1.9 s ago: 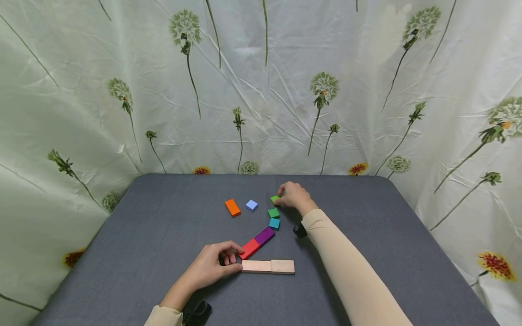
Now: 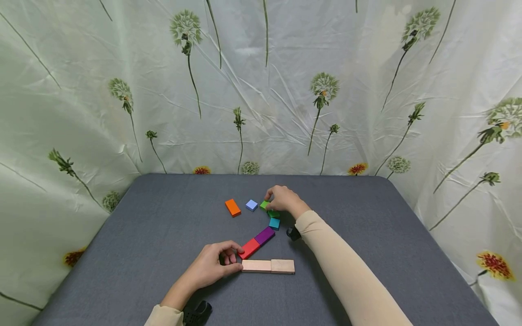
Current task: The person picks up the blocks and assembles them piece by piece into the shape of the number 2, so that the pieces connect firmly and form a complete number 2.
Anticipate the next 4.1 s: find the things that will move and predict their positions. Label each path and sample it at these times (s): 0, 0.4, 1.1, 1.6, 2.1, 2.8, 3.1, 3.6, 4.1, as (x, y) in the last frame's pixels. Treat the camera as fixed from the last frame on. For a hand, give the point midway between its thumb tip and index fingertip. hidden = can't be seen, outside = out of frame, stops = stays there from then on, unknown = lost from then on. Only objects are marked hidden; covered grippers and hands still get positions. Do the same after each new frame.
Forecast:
right hand: (262, 207) (262, 206) (262, 207) (262, 207) (256, 207) (235, 216) (236, 216) (245, 212) (244, 207)

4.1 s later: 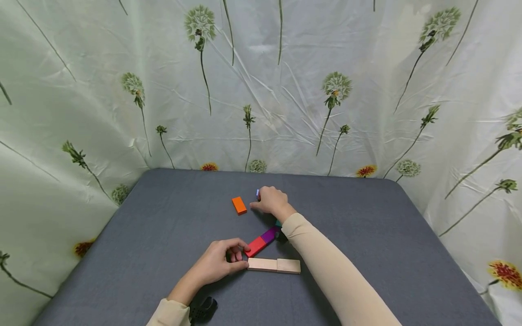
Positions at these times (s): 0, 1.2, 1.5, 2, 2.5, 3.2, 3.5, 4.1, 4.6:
orange rectangular block: (239, 206) (242, 205) (247, 205) (253, 204) (256, 204) stops
right hand: (252, 206) (247, 209) (252, 206) (258, 204) (261, 205) (263, 205) (263, 206) (262, 201) (259, 194)

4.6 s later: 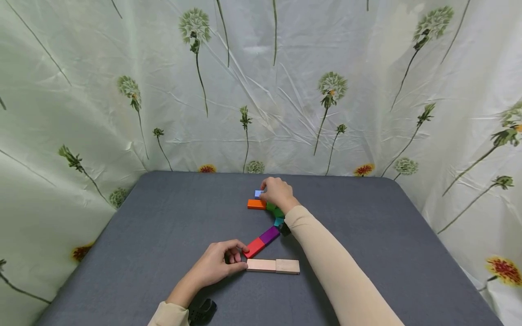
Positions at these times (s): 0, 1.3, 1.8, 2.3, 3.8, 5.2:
light blue square block: (259, 194) (260, 194) (260, 192) (261, 191) (242, 202) (241, 205)
right hand: (257, 195) (258, 195) (260, 194) (259, 194) (240, 204) (237, 206)

